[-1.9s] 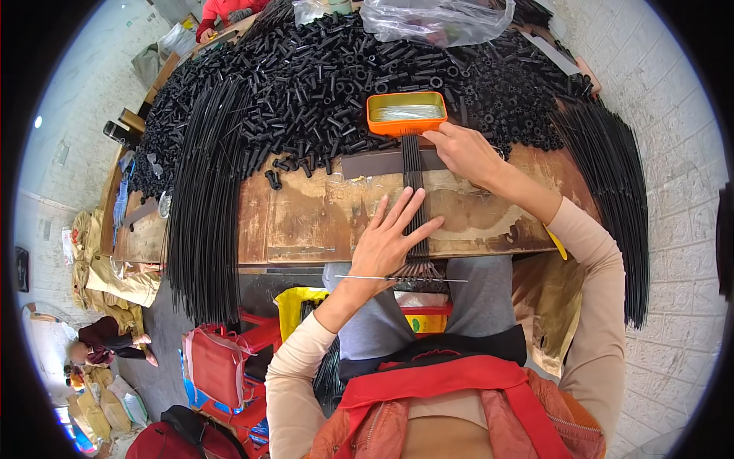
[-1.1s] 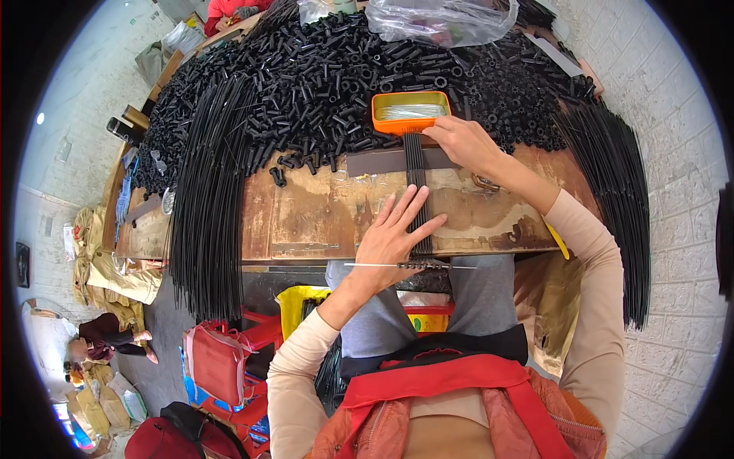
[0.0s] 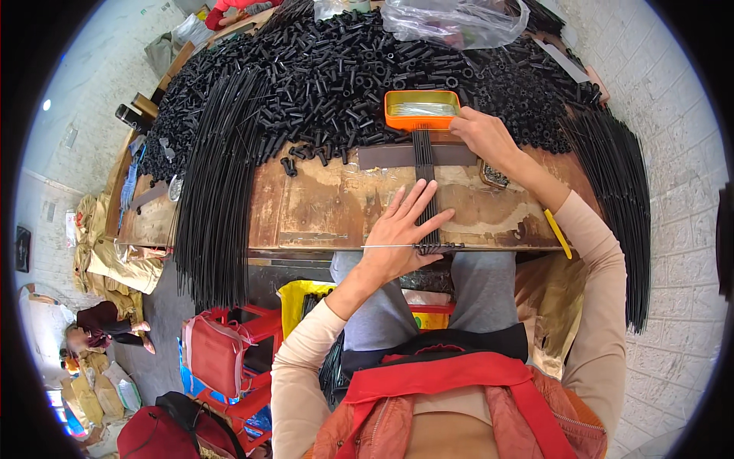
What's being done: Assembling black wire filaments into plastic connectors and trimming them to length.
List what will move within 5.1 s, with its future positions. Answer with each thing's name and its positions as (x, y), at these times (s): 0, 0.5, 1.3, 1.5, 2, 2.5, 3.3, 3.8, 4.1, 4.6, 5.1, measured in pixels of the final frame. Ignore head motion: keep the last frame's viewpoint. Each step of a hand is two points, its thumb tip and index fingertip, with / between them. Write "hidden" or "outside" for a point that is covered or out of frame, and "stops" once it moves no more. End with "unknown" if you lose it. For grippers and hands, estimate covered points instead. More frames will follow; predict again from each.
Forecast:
bundle of black wire ribs: (427, 193) (425, 191) (424, 245) (424, 246) (423, 249) (425, 248) (425, 249) (424, 249) (425, 250) (425, 249) (421, 245)
left hand: (437, 258)/(454, 211) (436, 255)/(452, 209) (415, 253)/(450, 226) (425, 255)/(449, 228) (414, 255)/(449, 226) (425, 257)/(449, 228) (423, 256)/(449, 227) (423, 256)/(448, 227) (414, 254)/(449, 228) (419, 255)/(449, 227) (395, 247)/(418, 207)
right hand: (459, 131)/(456, 126) (433, 128)/(428, 124) (452, 142)/(441, 136) (455, 146)/(441, 137) (454, 145)/(440, 137) (448, 140)/(437, 135) (440, 137)/(437, 132) (449, 140)/(443, 137) (448, 140)/(442, 135) (446, 141)/(441, 135) (466, 201)/(447, 164)

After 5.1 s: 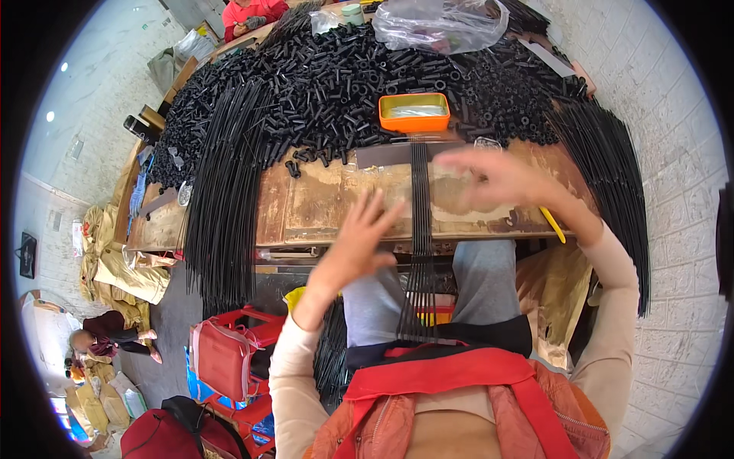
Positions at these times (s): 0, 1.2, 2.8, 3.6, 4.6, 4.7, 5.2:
bundle of black wire ribs: (421, 235) hidden (466, 229) (434, 266) (446, 252) (442, 250) (445, 347)
wide black plastic connector: hidden hidden hidden hidden hidden (331, 153) (485, 357)
left hand: (397, 239)/(416, 199) (439, 205)/(461, 153) (442, 324)/(442, 313) (285, 150)/(280, 147) (309, 161)/(295, 156) (346, 157)/(337, 151) (494, 324)/(512, 312)
right hand: (460, 191)/(440, 158) (496, 84)/(481, 106) (459, 253)/(448, 260) (420, 273)/(423, 272) (428, 259)/(432, 256) (426, 259)/(429, 255) (436, 297)/(431, 298)

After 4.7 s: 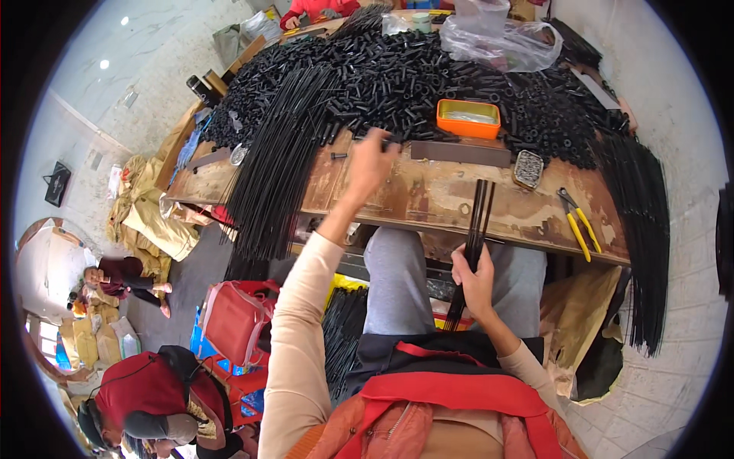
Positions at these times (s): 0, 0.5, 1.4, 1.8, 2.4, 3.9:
bundle of black wire ribs: (473, 252) (457, 351) (454, 365) stops
wide black plastic connector: (387, 143) (504, 334) (397, 257) (400, 270) stops
narrow black plastic connector: hidden hidden hidden (424, 258) (434, 263) (437, 266)
left hand: (400, 150)/(392, 143) (517, 301)/(535, 287) (417, 239)/(424, 242) (419, 258)/(430, 255) (425, 266)/(436, 258) (430, 269)/(436, 264)
right hand: (457, 255)/(460, 253) (460, 293)/(455, 294) (445, 308)/(442, 304) stops

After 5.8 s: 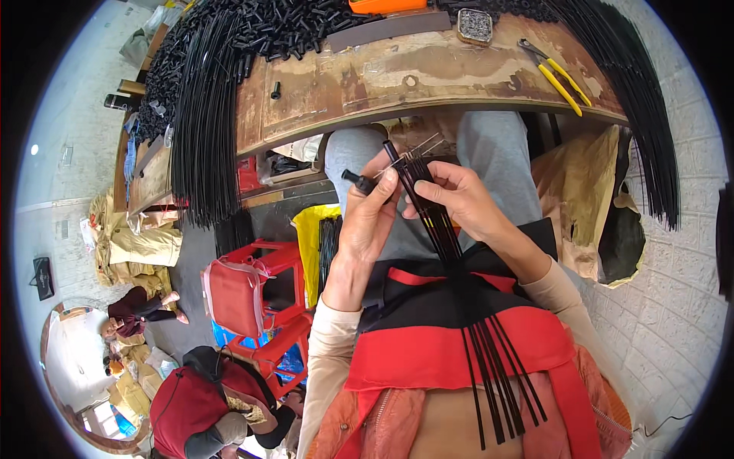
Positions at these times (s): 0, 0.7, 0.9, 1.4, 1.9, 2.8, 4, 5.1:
bundle of black wire ribs: (454, 266) (455, 263) (454, 263) (452, 256) (452, 257) (453, 256) stops
wide black plastic connector: (359, 181) (344, 156) (389, 121) (387, 116) (385, 116) (389, 122) stops
left hand: (392, 172)/(396, 152) (370, 134)/(384, 114) (415, 117)/(423, 113) (399, 132)/(391, 116) (398, 130)/(386, 111) (403, 166)/(387, 151) (400, 159)/(391, 118) (396, 161)/(393, 130)
right hand: (419, 186)/(408, 185) (423, 180)/(409, 174) (422, 184)/(411, 180) (422, 179)/(409, 172) (423, 176)/(410, 172) (427, 174)/(411, 165) (431, 176)/(414, 171) (428, 178)/(411, 171)

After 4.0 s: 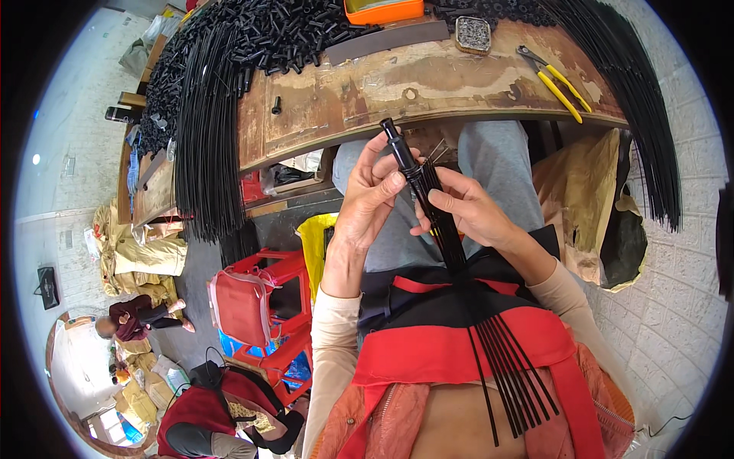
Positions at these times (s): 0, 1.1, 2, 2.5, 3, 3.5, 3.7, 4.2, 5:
bundle of black wire ribs: (456, 266) (456, 265) (450, 255) (395, 203) (394, 190) (391, 191) (388, 197) (388, 174) (397, 184)
wide black plastic connector: (396, 140) (394, 139) (388, 128) (358, 129) (356, 123) (352, 131) (351, 139) (370, 99) (390, 113)
left hand: (402, 177)/(392, 134) (398, 179)/(394, 146) (401, 174)/(392, 147) (377, 171)/(371, 149) (372, 169)/(368, 142) (370, 168)/(368, 142) (368, 172)/(369, 150) (374, 152)/(382, 138) (416, 160)/(400, 149)
right hand: (433, 192)/(415, 187) (430, 194)/(413, 187) (424, 182)/(408, 177) (407, 186)/(403, 170) (402, 175)/(396, 168) (399, 175)/(392, 174) (402, 182)/(393, 181) (407, 164)/(401, 155) (470, 113)/(451, 101)

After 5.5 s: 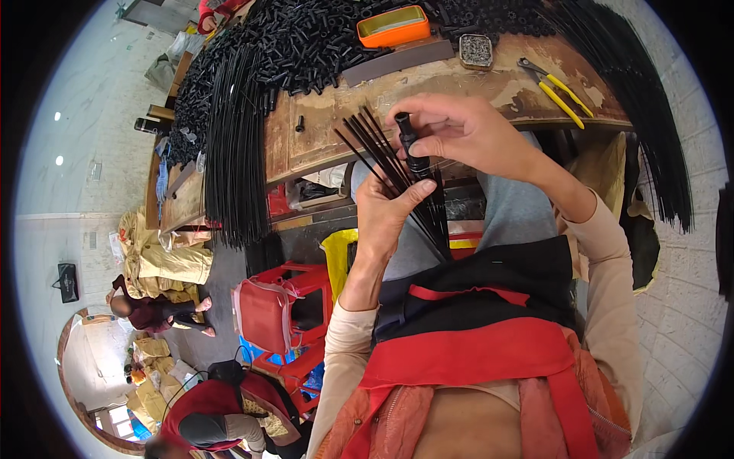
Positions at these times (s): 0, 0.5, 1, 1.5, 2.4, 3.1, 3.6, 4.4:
wide black plastic connector: (407, 134) (395, 134) (384, 128) (382, 123) (382, 131) (380, 131) (379, 139) (375, 143)
left hand: (430, 184)/(415, 163) (422, 176)/(412, 167) (409, 168)/(397, 158) (407, 163)/(403, 154) (416, 170)/(403, 154) (420, 167)/(413, 157) (421, 174)/(414, 165) (415, 178)/(424, 171)
right hand: (420, 152)/(391, 118) (459, 127)/(440, 95) (419, 179)/(419, 170) (417, 171)/(413, 168) (419, 182)/(420, 180) (418, 182)/(422, 174) (424, 183)/(422, 174) (419, 189)/(411, 181)

